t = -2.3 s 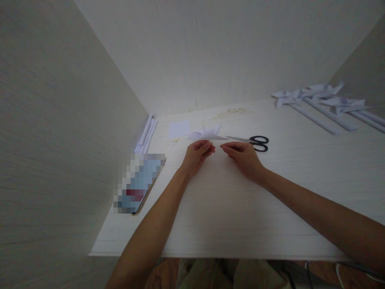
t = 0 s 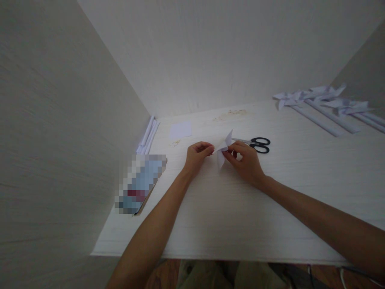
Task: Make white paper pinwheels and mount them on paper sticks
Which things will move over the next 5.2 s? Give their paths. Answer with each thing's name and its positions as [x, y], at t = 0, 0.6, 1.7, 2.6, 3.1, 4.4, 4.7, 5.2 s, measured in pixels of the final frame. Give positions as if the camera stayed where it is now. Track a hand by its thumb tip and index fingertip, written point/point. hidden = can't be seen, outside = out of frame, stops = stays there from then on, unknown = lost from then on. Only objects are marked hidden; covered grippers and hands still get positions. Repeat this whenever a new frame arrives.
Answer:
white paper pinwheel head: [224, 149] [230, 146] [228, 142] [231, 144] [229, 148] [229, 151] stops
rolled white paper stick: hidden hidden [155, 121] [208, 166] [208, 172] [197, 188] stops
left hand: [214, 148]/[213, 148] [200, 135]/[203, 137] [159, 130]/[160, 130] [213, 154]/[217, 146] [194, 144]/[202, 142] [211, 157]/[212, 149] [212, 156]/[213, 153] [213, 158]/[214, 157]
right hand: [224, 153]/[224, 155] [231, 148]/[231, 151] [230, 145]/[230, 148] [232, 143]/[231, 145] [231, 148]/[230, 151] [233, 150]/[231, 154] [231, 151]/[230, 155] [231, 153]/[229, 157]

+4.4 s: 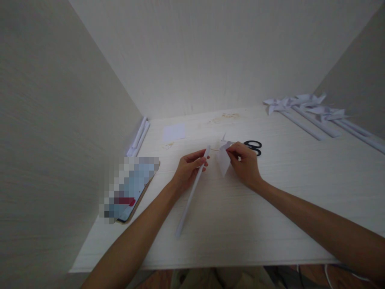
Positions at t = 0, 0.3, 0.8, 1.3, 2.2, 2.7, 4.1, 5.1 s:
white paper pinwheel head: [224, 154] [223, 155] [223, 156] [220, 156] [215, 155] stops
rolled white paper stick: [192, 193] [193, 192] [193, 193] [192, 195] [190, 201] [193, 203] [193, 202] [191, 200]
left hand: [207, 159]/[208, 151] [208, 159]/[208, 156] [209, 161]/[209, 160] [209, 156]/[213, 159] [210, 158]/[212, 166] [208, 159]/[213, 158] [210, 158]/[211, 162] [209, 158]/[210, 159]
right hand: [228, 153]/[227, 157] [226, 154]/[225, 158] [226, 156]/[225, 160] [223, 155]/[222, 160] [219, 159]/[218, 162] [217, 158]/[216, 160] [217, 159]/[217, 163] [221, 160]/[216, 160]

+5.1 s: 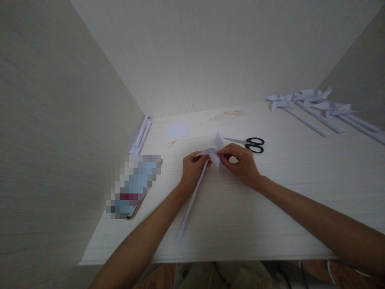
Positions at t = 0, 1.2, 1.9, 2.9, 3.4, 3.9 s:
white paper pinwheel head: [215, 151] [199, 143] [200, 128] [188, 114] [191, 112] [185, 112]
rolled white paper stick: [193, 197] [200, 198] [213, 177] [207, 156] [209, 155] [202, 149]
left hand: [210, 155]/[211, 156] [201, 148]/[200, 149] [212, 156]/[210, 151] [210, 157]/[208, 155] [214, 160]/[213, 158] [213, 159]/[210, 158]
right hand: [223, 157]/[218, 157] [210, 177]/[215, 183] [206, 180]/[219, 180] [208, 171]/[214, 168] [210, 167]/[214, 172] [208, 167]/[212, 171]

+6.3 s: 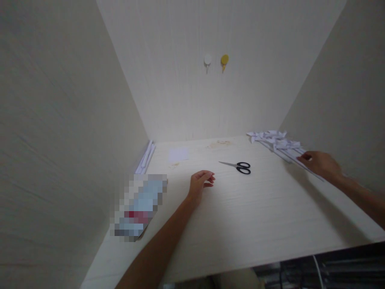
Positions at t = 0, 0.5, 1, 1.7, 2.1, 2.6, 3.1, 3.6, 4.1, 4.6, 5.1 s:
white paper square: [179, 153] [179, 153] [179, 153] [177, 155] [177, 155] [175, 154] [175, 155] [176, 155] [176, 155] [189, 163] [211, 176]
left hand: [212, 173]/[214, 176] [208, 173]/[210, 176] [203, 173]/[205, 176] [204, 174]/[206, 176] [204, 174]/[206, 177] [204, 174]/[206, 177] [204, 174]/[207, 177] [204, 174]/[207, 177] [204, 174]/[207, 177] [186, 166]/[192, 165] [206, 172]/[203, 178]

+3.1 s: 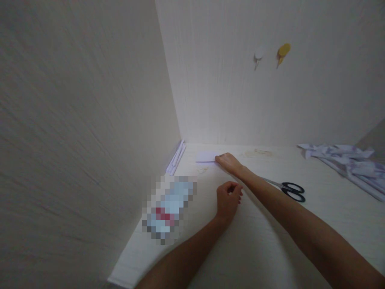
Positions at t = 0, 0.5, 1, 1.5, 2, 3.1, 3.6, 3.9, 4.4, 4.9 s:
white paper square: [207, 157] [208, 157] [208, 157] [225, 170] [262, 196] [271, 208] [267, 211] [260, 212] [259, 208] [260, 206]
left hand: [240, 187]/[243, 191] [240, 187]/[243, 190] [241, 187]/[243, 191] [219, 172]/[225, 172] [243, 185]/[238, 191] [260, 210]/[258, 216] [262, 216]/[267, 216] [258, 215]/[269, 211] [259, 209]/[270, 208] [263, 209]/[269, 208]

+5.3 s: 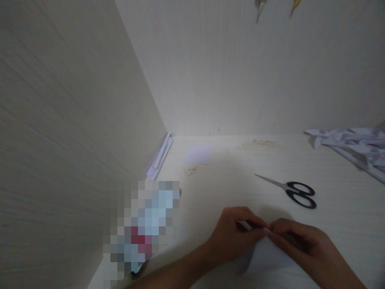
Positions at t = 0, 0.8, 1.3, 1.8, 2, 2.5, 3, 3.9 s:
white paper square: [265, 254] [263, 249] [263, 246] [250, 222] [250, 222] [252, 223] [251, 212] [241, 207]
left hand: [267, 233]/[272, 229] [265, 229]/[264, 231] [260, 227]/[263, 233] [290, 275]/[282, 231] outside/[280, 232] outside/[278, 233] [291, 277]/[269, 216] [255, 253]/[238, 207]
right hand: [268, 237]/[270, 244] [267, 228]/[267, 236] [265, 228]/[270, 237] [264, 211]/[268, 218] [264, 209]/[268, 217] [262, 206]/[265, 215] [269, 213]/[262, 206] [249, 243]/[241, 207]

